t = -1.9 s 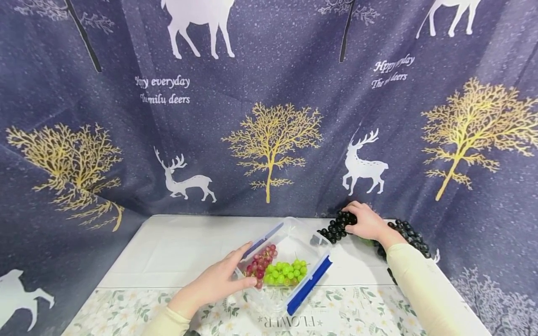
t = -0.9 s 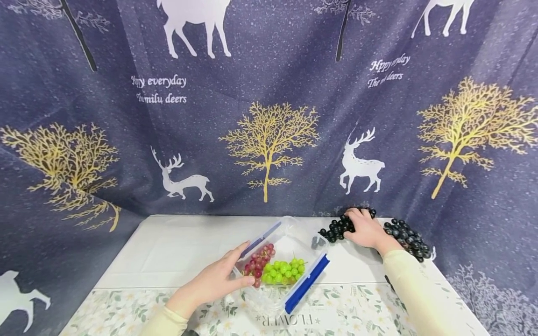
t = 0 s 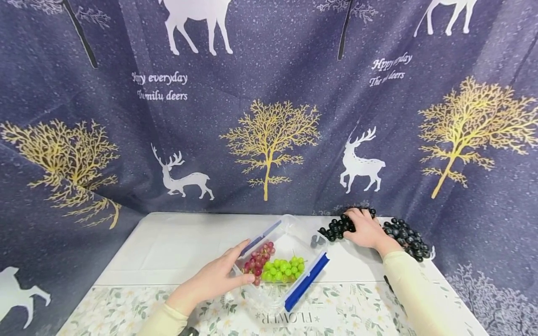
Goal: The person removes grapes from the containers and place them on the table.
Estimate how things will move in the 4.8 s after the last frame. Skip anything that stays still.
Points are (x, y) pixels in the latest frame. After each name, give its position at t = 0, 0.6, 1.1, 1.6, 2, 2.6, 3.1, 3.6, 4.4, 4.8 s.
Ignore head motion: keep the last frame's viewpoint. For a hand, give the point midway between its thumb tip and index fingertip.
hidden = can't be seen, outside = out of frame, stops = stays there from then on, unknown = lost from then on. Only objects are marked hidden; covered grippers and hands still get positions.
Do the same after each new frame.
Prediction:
right hand: (344, 223) (344, 223) (343, 223) (343, 223) (342, 223) (337, 222) (328, 222) (320, 225) (309, 231) (303, 235)

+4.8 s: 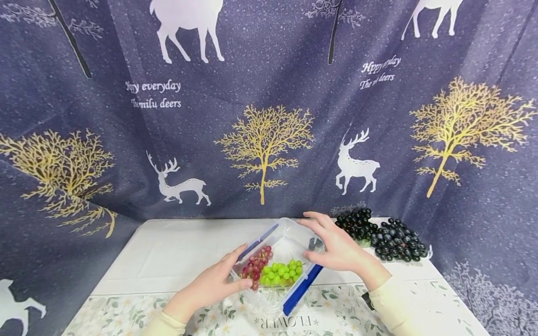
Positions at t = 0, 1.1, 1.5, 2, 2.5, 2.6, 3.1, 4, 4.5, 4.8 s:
right hand: (299, 237) (287, 249) (283, 252) (280, 253) (279, 258) (279, 259) (276, 264) (273, 275) (271, 277) (271, 280)

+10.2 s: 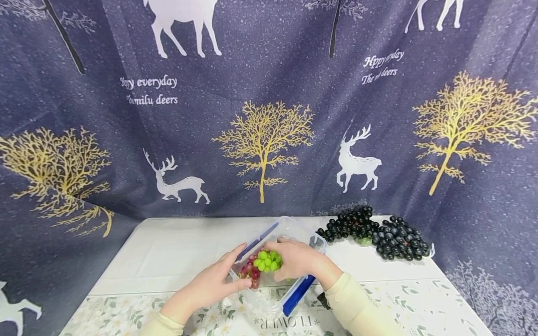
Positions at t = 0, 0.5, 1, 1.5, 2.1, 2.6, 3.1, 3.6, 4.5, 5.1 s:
green grape bunch: (274, 261) (274, 258) (274, 256) (275, 253) (276, 251) (279, 250) (286, 245) (295, 243) (315, 240) (325, 240)
right hand: (268, 267) (268, 264) (268, 261) (270, 258) (270, 255) (274, 255) (280, 249) (290, 246) (310, 243) (320, 242)

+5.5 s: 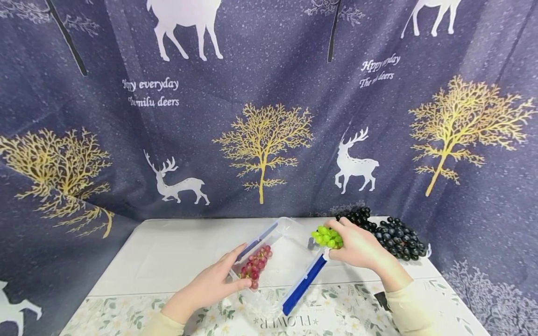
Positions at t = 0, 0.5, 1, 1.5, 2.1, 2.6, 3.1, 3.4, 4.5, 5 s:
green grape bunch: (333, 239) (345, 239) (353, 241) (362, 243) (369, 248) (375, 250) (383, 255) (389, 258) (398, 266) (398, 267)
right hand: (328, 242) (337, 242) (346, 244) (355, 247) (363, 252) (369, 254) (377, 257) (382, 260) (392, 268) (393, 270)

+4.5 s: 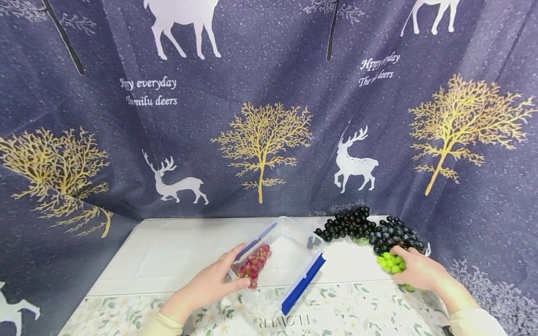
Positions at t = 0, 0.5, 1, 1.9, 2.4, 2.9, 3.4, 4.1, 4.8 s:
green grape bunch: (396, 266) (396, 267) (398, 268) (403, 276) stops
right hand: (391, 267) (393, 269) (391, 269) (387, 264) (376, 246) (355, 234) (334, 233) (312, 239) (295, 244)

